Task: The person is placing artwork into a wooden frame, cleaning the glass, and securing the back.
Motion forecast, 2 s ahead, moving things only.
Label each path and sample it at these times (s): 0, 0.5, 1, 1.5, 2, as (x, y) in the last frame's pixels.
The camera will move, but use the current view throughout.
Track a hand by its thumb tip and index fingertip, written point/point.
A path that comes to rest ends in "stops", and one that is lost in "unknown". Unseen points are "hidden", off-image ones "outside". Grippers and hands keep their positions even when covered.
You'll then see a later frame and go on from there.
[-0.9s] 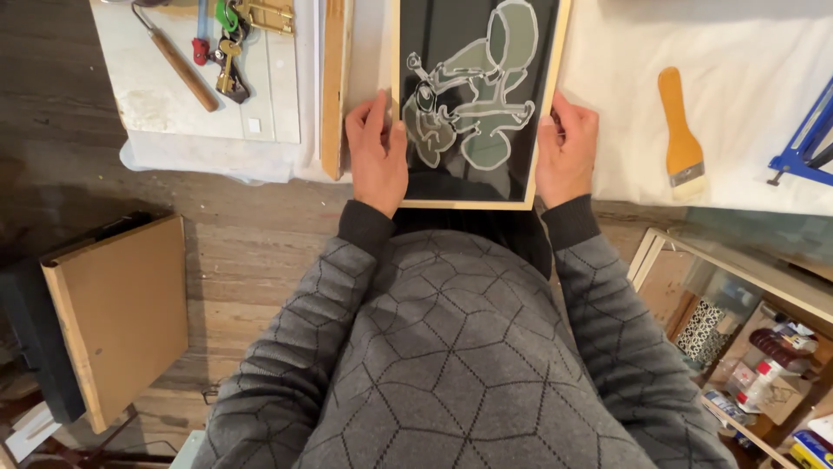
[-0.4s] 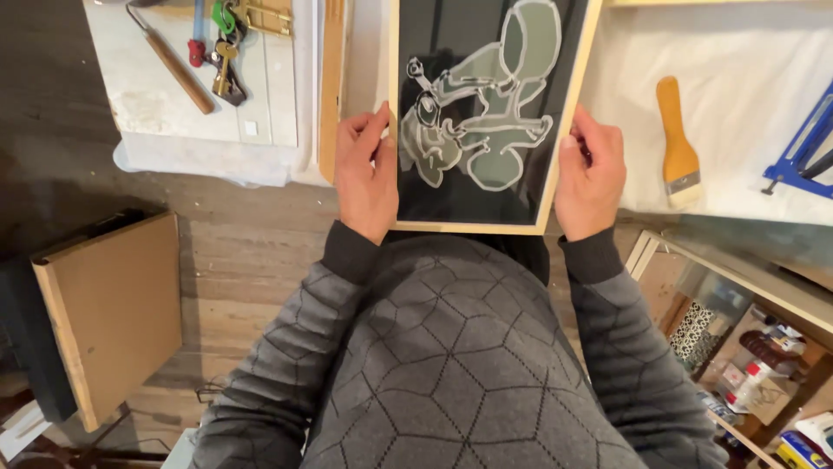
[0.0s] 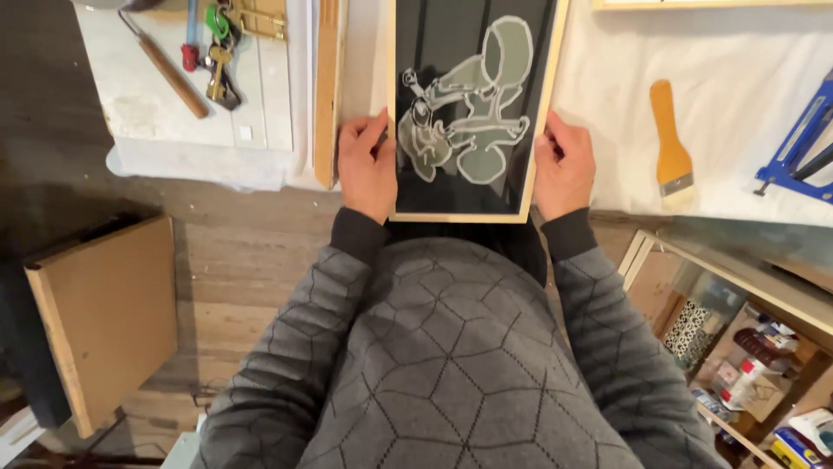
wooden frame with cartoon artwork: (470, 99) (487, 115) (478, 101) (478, 99) (470, 91)
right hand: (544, 139)/(550, 109) (570, 159)/(596, 114) (565, 131)/(582, 92) (554, 135)/(561, 107) (544, 131)/(551, 112)

